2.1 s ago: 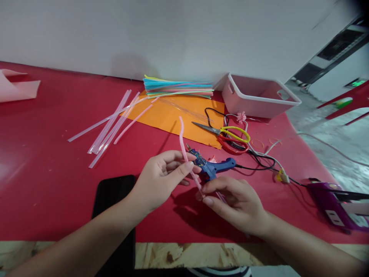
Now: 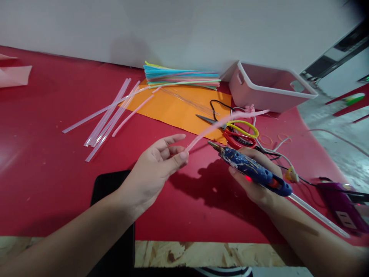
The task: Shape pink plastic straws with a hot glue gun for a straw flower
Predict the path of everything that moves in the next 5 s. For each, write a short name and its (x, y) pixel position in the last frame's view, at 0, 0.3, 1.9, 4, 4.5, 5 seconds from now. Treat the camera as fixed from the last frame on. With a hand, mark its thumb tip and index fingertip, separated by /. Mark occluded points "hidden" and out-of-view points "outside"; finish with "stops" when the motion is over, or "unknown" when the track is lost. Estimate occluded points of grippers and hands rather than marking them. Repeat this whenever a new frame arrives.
bent pink pipe cleaner in straw: (218, 125) (202, 119) (182, 123) (204, 133) stops
blue hot glue gun: (253, 169) (249, 170) (220, 171) stops
red and yellow handled scissors: (227, 129) (227, 129) (254, 169) (250, 147) (228, 123) (224, 128)
left hand: (191, 153)/(184, 139) (186, 149)/(183, 147) (188, 151)/(178, 139) (187, 151)/(174, 143) (187, 152)/(175, 140) (192, 160)/(187, 148)
right hand: (230, 165)/(231, 165) (229, 168)/(231, 165) (246, 187)/(262, 192) (242, 161)/(256, 167) (223, 128)/(236, 131) (198, 170)/(198, 164)

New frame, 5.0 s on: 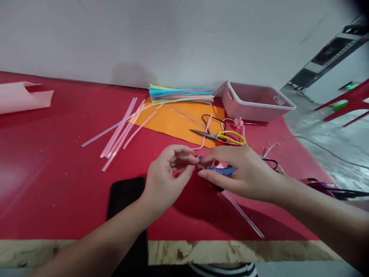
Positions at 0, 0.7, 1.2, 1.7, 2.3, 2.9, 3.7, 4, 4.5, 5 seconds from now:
bent pink pipe cleaner in straw: (204, 142) (204, 142) (204, 142) (198, 137) (178, 124) (178, 137) (185, 146) (188, 149) stops
blue hot glue gun: (220, 172) (220, 172) (220, 172) (220, 172) (220, 172) (212, 168) (222, 181) (224, 184) stops
red and yellow handled scissors: (220, 138) (220, 138) (220, 138) (219, 137) (234, 143) stops
left hand: (195, 166)/(190, 155) (176, 149)/(173, 146) (184, 153)/(185, 147) (180, 142)/(177, 137) (176, 139)/(178, 134) (183, 150)/(184, 147) (190, 157)/(189, 159) (192, 159)/(189, 162) (195, 162)/(190, 163) (197, 163)/(191, 164)
right hand: (201, 173)/(200, 169) (234, 101)/(230, 110) (241, 85)/(240, 93) (231, 144)/(227, 140) (247, 163)/(231, 152) (235, 169)/(215, 162) (228, 190)/(221, 186) (223, 187)/(220, 187) (222, 188)/(220, 188) (226, 191)/(220, 187)

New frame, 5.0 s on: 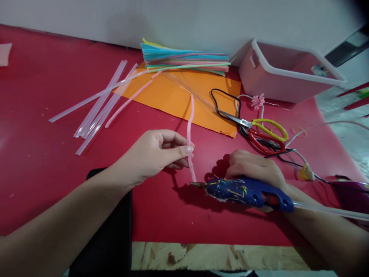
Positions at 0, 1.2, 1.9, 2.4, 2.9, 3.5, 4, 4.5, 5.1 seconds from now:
bent pink pipe cleaner in straw: (189, 134) (197, 137) (193, 136) (195, 136) (197, 137) (198, 138) (198, 138) (197, 138) (202, 140)
blue hot glue gun: (248, 193) (249, 192) (249, 194) (246, 196) (245, 196) (247, 195) (247, 195) (260, 192) (253, 174)
left hand: (200, 151)/(191, 152) (199, 157)/(196, 161) (195, 155)/(191, 156) (196, 156)/(192, 157) (195, 156)/(194, 160) (197, 157)/(194, 162) (198, 155)/(194, 162) (196, 155)/(195, 160) (198, 166)/(202, 159)
right hand: (236, 190)/(227, 182) (236, 196)/(227, 183) (233, 188)/(228, 184) (229, 187)/(225, 184) (231, 188)/(225, 184) (230, 186)/(226, 183) (230, 186)/(226, 184) (241, 184)/(234, 179) (235, 176)/(234, 167)

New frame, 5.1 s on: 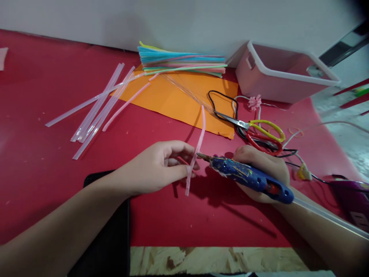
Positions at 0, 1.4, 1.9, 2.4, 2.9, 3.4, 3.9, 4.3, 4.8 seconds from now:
bent pink pipe cleaner in straw: (199, 143) (209, 133) (192, 132) (193, 136) (196, 138) (196, 139) stops
blue hot glue gun: (250, 177) (256, 174) (249, 188) (245, 191) (248, 190) (247, 191) (248, 191) (249, 191) (250, 193)
left hand: (196, 169)/(200, 162) (198, 160)/(191, 146) (196, 152)/(188, 155) (196, 161)/(189, 161) (197, 161)/(192, 164) (199, 165)/(191, 166) (203, 170)/(195, 170) (200, 168)/(194, 170) (197, 167)/(194, 171)
right hand: (233, 178)/(232, 169) (237, 173)/(236, 164) (246, 195)/(228, 177) (242, 196)/(226, 180) (240, 193)/(226, 179) (241, 194)/(226, 180) (245, 197)/(226, 180) stops

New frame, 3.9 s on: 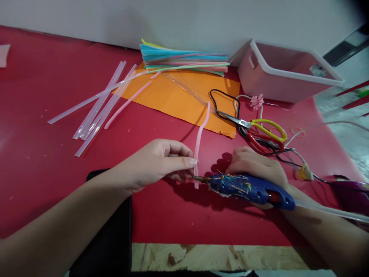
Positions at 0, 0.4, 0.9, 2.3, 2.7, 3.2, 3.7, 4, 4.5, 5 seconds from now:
bent pink pipe cleaner in straw: (199, 138) (200, 138) (199, 139) (218, 134) (213, 128) (207, 130) (207, 132) (205, 132) (208, 132) (210, 134)
blue hot glue gun: (250, 189) (250, 189) (252, 192) (253, 171) (247, 174) (244, 173) stops
left hand: (205, 168)/(196, 168) (202, 166)/(196, 168) (199, 165)/(196, 169) (197, 163)/(191, 140) (197, 156)/(188, 137) (199, 159)/(190, 140) (200, 159)/(191, 145) (197, 163)/(193, 153) (201, 163)/(196, 157) (203, 162)/(195, 159)
right hand: (247, 195)/(228, 178) (243, 192)/(227, 178) (245, 193)/(229, 179) (234, 171)/(235, 162) (232, 173)/(230, 164) (231, 173)/(228, 164) (230, 170)/(229, 161) stops

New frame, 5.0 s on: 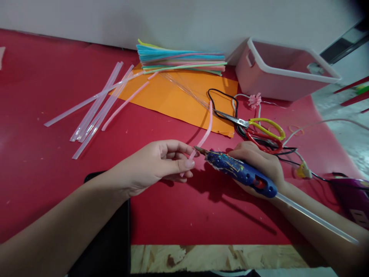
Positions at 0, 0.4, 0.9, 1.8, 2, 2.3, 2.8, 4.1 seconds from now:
blue hot glue gun: (240, 172) (241, 171) (239, 170) (241, 168) (241, 168) (240, 168) (240, 167) (238, 164)
left hand: (201, 163)/(193, 160) (199, 160)/(193, 157) (197, 163)/(193, 152) (196, 165)/(193, 152) (196, 165)/(193, 152) (196, 165)/(193, 153) (195, 164)/(194, 150) (194, 165)/(197, 148)

